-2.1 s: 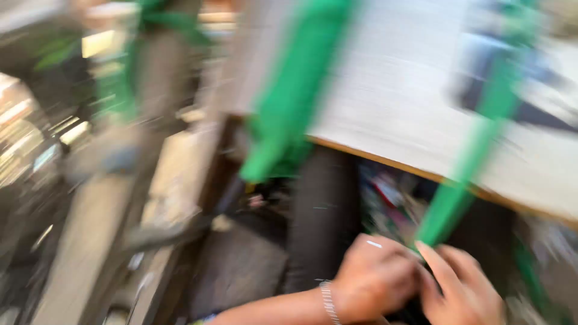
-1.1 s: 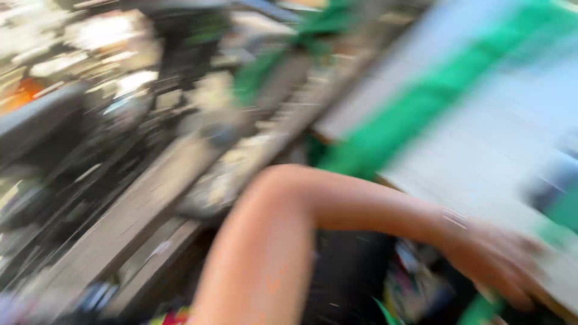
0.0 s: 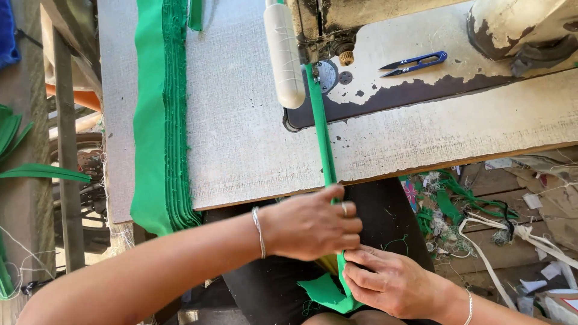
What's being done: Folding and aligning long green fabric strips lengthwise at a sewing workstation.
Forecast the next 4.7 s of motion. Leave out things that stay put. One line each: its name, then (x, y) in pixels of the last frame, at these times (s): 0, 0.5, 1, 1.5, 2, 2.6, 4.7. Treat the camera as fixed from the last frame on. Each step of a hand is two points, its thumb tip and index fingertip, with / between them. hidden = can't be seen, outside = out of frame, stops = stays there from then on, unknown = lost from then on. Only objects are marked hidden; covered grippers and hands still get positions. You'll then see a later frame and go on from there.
narrow folded green fabric strip: (327, 162) (331, 168) (330, 171) (330, 168) (322, 135) (325, 158) (305, 81)
left hand: (344, 247)/(345, 245) (334, 123)/(327, 101) (335, 253)/(340, 230) (349, 237)/(350, 242) (352, 215)/(347, 168) (285, 55)/(285, 58) unknown
right hand: (349, 283)/(348, 279) (349, 288)/(343, 282) (363, 287)/(350, 277) (357, 287)/(347, 278) (351, 284)/(343, 278) (342, 281)/(338, 277) (328, 122)/(315, 116)

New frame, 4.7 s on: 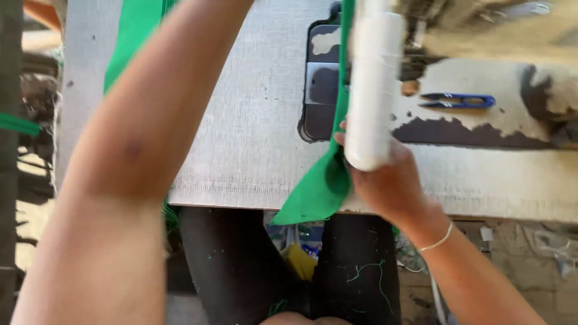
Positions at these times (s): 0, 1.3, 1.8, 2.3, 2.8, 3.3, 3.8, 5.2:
narrow folded green fabric strip: (341, 99) (340, 157) (341, 155) (343, 164) (342, 165) (344, 170) (340, 172) (351, 148)
right hand: (354, 154)/(341, 143) (345, 242)/(318, 261) (333, 265)/(323, 249) (334, 276)/(331, 280) (329, 283)/(322, 284) (331, 277)/(330, 293) (341, 275)/(344, 287) (342, 301)/(342, 298)

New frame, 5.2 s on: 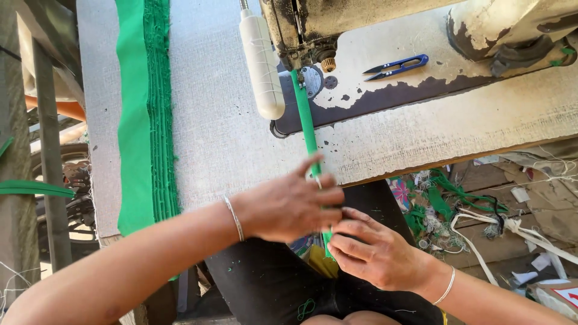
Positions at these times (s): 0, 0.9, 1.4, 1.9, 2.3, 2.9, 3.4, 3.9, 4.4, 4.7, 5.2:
narrow folded green fabric strip: (306, 122) (307, 122) (306, 127) (291, 125) (295, 121) (304, 138) (292, 108) (289, 59) (268, 38) (279, 42) (301, 68)
left hand: (314, 219)/(329, 213) (322, 226)/(329, 200) (303, 214)/(317, 207) (331, 225)/(337, 194) (282, 78)/(275, 63) (285, 64)/(289, 60) (285, 26)/(288, 22) outside unknown
right hand: (332, 251)/(333, 249) (335, 252)/(325, 245) (340, 255)/(326, 246) (332, 251)/(322, 247) (327, 257)/(321, 247) (326, 253)/(321, 251) (319, 223)/(314, 219) (314, 158)/(310, 154) (303, 119)/(299, 117) (306, 126)/(301, 123) (311, 140)/(308, 115)

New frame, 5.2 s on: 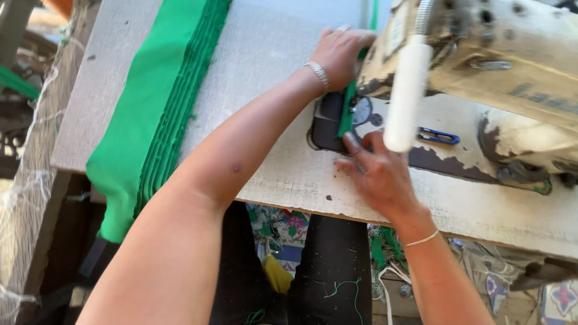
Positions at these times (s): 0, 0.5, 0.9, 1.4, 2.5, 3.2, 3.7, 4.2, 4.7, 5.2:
narrow folded green fabric strip: (352, 90) (355, 75) (363, 41) (362, 37) (365, 23) stops
wide green fabric strip: hidden hidden hidden hidden (173, 34) (171, 38) (163, 20) (274, 107) (279, 146) (307, 221)
blue thread snips: (435, 136) (435, 136) (435, 136) (447, 137) hidden hidden hidden hidden (445, 124) (445, 124)
left hand: (361, 55)/(372, 53) (369, 28)/(368, 25) (370, 38)/(371, 16) (361, 34)/(369, 9) (141, 108)/(144, 115) (164, 79)/(154, 116) (174, 60)/(165, 66) (328, 232)/(318, 212) (269, 223)/(282, 203) (296, 283)/(303, 246)
right hand: (340, 161)/(346, 136) (345, 140)/(351, 123) (356, 137)/(364, 124) (395, 122)/(404, 113) (384, 104)/(417, 94) unknown

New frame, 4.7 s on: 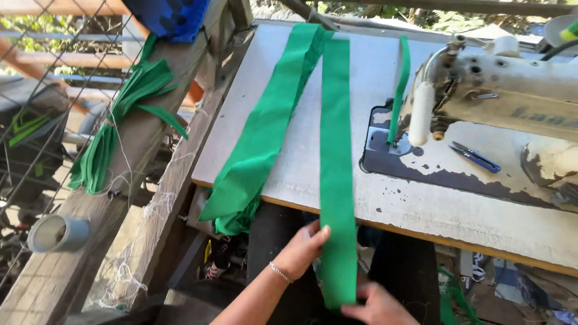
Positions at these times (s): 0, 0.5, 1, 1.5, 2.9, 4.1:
wide green fabric strip: (337, 176) (359, 235) (365, 268) (376, 276) (368, 259) (382, 257)
left hand: (329, 230)/(338, 222) (350, 280)/(356, 261) (367, 277)/(368, 277) (360, 275)/(365, 280) (368, 264)/(359, 260) (388, 271)/(385, 261)
right hand: (338, 308)/(331, 297) (354, 260)/(345, 255) (369, 265)/(365, 258) (368, 273)/(363, 261) (373, 262)/(385, 263) (398, 256)/(389, 250)

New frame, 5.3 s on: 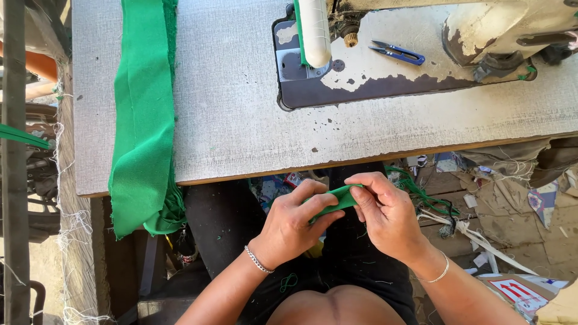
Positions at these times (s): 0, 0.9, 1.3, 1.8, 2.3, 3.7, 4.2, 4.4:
wide green fabric strip: (338, 199) (340, 196) (353, 193) (357, 201) (359, 207) (358, 222) (353, 220) (352, 218)
left hand: (337, 211)/(336, 204) (324, 208)/(327, 210) (343, 205)/(329, 200) (344, 202)/(338, 213) (340, 202)/(346, 197) (336, 231)/(342, 225) (331, 222)/(336, 220) (331, 222)/(337, 218)
right hand: (359, 189)/(346, 183) (369, 187)/(362, 181) (381, 182)/(369, 181) (386, 197)/(382, 190) (386, 203)/(380, 199) (379, 214)/(371, 209) stops

